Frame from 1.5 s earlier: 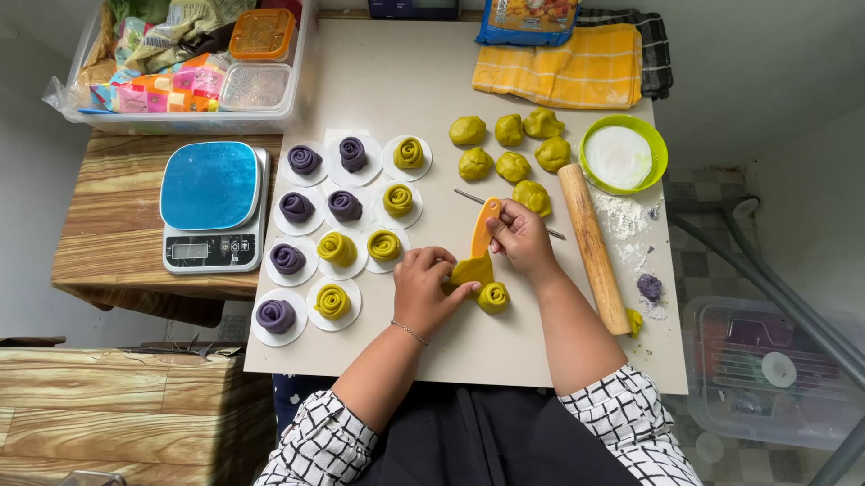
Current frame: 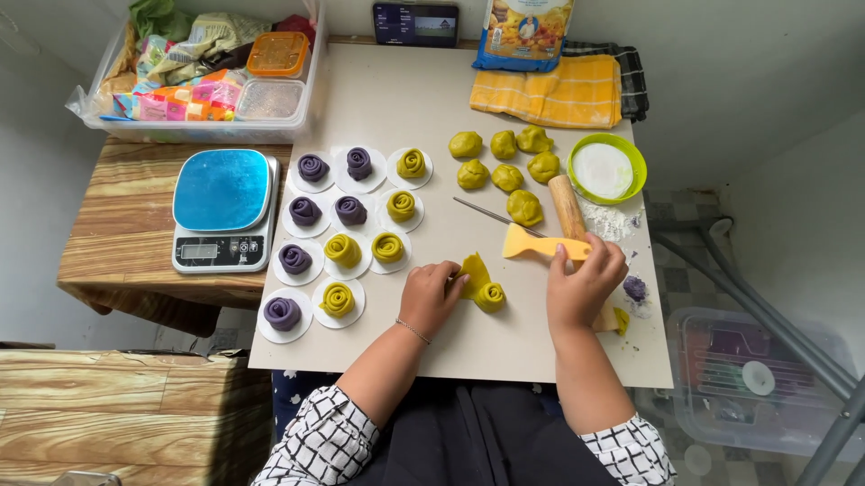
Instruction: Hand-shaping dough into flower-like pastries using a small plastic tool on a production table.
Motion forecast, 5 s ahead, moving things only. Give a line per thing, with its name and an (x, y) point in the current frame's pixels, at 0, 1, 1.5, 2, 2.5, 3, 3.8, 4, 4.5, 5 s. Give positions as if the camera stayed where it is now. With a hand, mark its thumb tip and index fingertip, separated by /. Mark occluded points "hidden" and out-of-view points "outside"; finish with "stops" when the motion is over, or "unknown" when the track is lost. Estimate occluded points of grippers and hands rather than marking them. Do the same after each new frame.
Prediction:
orange plastic scraper: (543, 246) (517, 250) stops
left hand: (464, 277)/(457, 274) (474, 285)/(469, 280) (468, 286)/(464, 284) (471, 278)/(467, 276) (469, 280)/(467, 270) (468, 293)/(467, 276) (476, 311)/(469, 284) stops
right hand: (562, 248)/(588, 235) (482, 275)/(477, 268) (490, 270)/(485, 264) (498, 264)/(493, 256) (504, 262)/(497, 266) (503, 281)/(498, 275) (508, 298)/(505, 298) (506, 302)/(508, 301) (508, 304)/(507, 308) (504, 301)/(509, 301)

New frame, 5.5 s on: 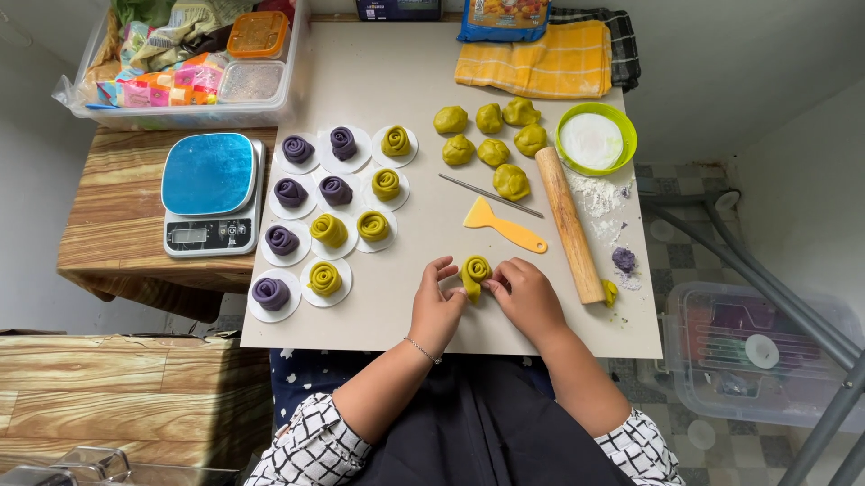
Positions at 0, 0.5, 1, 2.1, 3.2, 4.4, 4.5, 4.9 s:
left hand: (462, 293)/(449, 261) (463, 302)/(445, 263) (468, 309)/(449, 263) (474, 284)/(468, 261) (480, 290)/(472, 260) stops
right hand: (489, 283)/(497, 282) (473, 296)/(488, 292) (483, 291)/(489, 289) (482, 292)/(494, 292) (492, 274)/(496, 276) (491, 265)/(501, 269) stops

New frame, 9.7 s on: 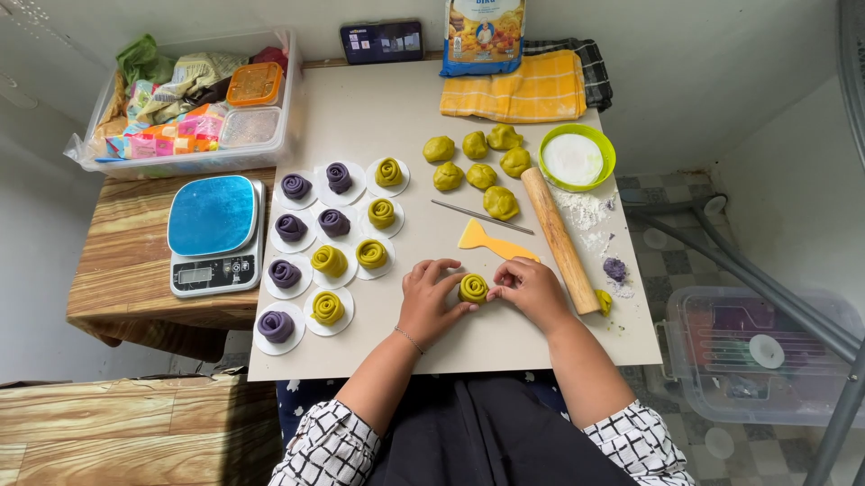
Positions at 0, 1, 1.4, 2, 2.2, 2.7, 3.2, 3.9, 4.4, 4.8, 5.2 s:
orange plastic scraper: (496, 244) (496, 244) (496, 244) (496, 244) (496, 244) (496, 244) (496, 244) (496, 244) (499, 245) (497, 244) (532, 263)
round white paper liner: hidden hidden hidden hidden hidden hidden (575, 152) (551, 200) (426, 311) stops
left hand: (477, 307)/(468, 278) (475, 305)/(466, 278) (472, 305)/(464, 281) (470, 271)/(467, 261) (502, 250)/(502, 235) (579, 203)/(568, 180) (578, 207)/(567, 185) (548, 195)/(516, 167) (423, 305)/(407, 281) (429, 323)/(434, 301) (429, 327)/(439, 302)
right hand: (486, 291)/(497, 281) (483, 301)/(486, 272) (481, 300)/(480, 278) (512, 268)/(507, 259) (573, 220)/(570, 213) (574, 168)/(593, 164) (595, 155)/(599, 158) (555, 206)/(559, 219) (515, 261)/(526, 245) (513, 266)/(522, 249) (552, 272)/(556, 258)

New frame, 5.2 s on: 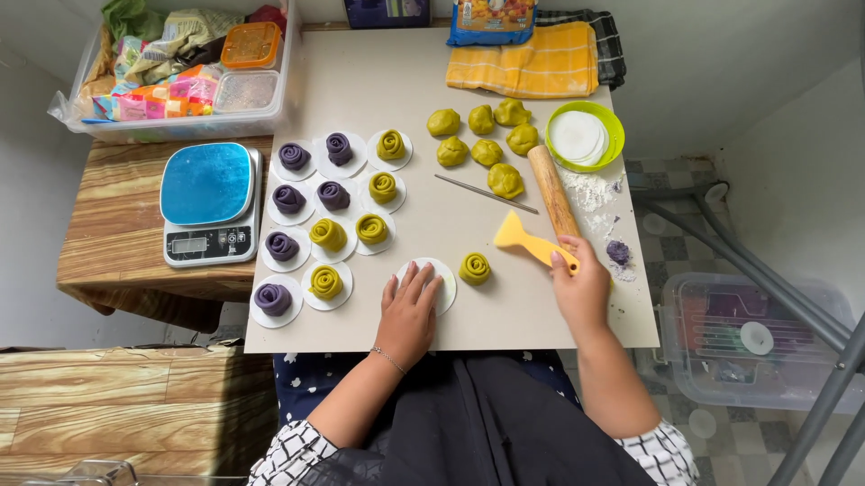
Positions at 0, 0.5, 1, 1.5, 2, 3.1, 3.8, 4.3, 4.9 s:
orange plastic scraper: (534, 244) (528, 296) (518, 289) (510, 286) (504, 287) (460, 294) (458, 294) (468, 295) (516, 265)
yellow dough rose: (474, 267) (474, 267) (476, 267) (475, 266) (468, 268) (422, 281) (424, 281) stops
left hand: (428, 305)/(439, 281) (460, 280)/(461, 253) (467, 281)/(464, 256) (467, 279)/(461, 256) (463, 280)/(453, 250) (416, 295)/(402, 265) (423, 296)/(403, 261) (425, 298)/(404, 260) (424, 302)/(408, 272)
right hand: (555, 254)/(560, 240) (548, 305)/(548, 297) (538, 298)/(538, 292) (525, 292)/(524, 286) (525, 292)/(523, 287) (479, 294)/(476, 291) (477, 294)/(475, 290) (487, 293)/(485, 287) (530, 276)/(537, 270)

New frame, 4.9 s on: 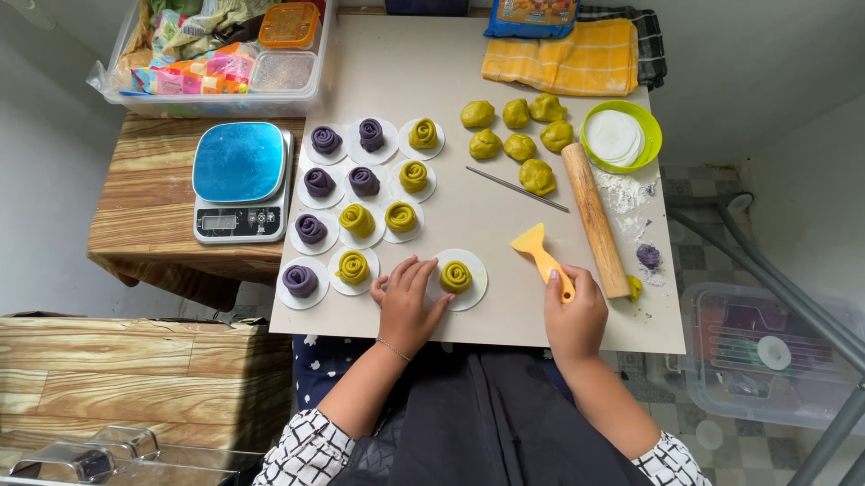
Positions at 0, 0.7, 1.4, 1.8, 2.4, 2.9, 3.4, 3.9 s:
yellow dough rose: (456, 277) (448, 276) (396, 267) stops
round white paper liner: (458, 279) (445, 278) (397, 270) stops
left hand: (449, 294)/(435, 263) (472, 354)/(450, 304) (436, 345)/(400, 298) (438, 345)/(400, 300) (436, 328)/(426, 309) (512, 288)/(512, 253) (511, 282)/(500, 243) unknown
right hand: (559, 273)/(566, 268) (463, 312)/(468, 268) (433, 304)/(428, 269) (427, 306)/(422, 271) (487, 278)/(490, 253) (533, 278)/(552, 256) (538, 222)/(555, 203) (540, 223)/(535, 216)

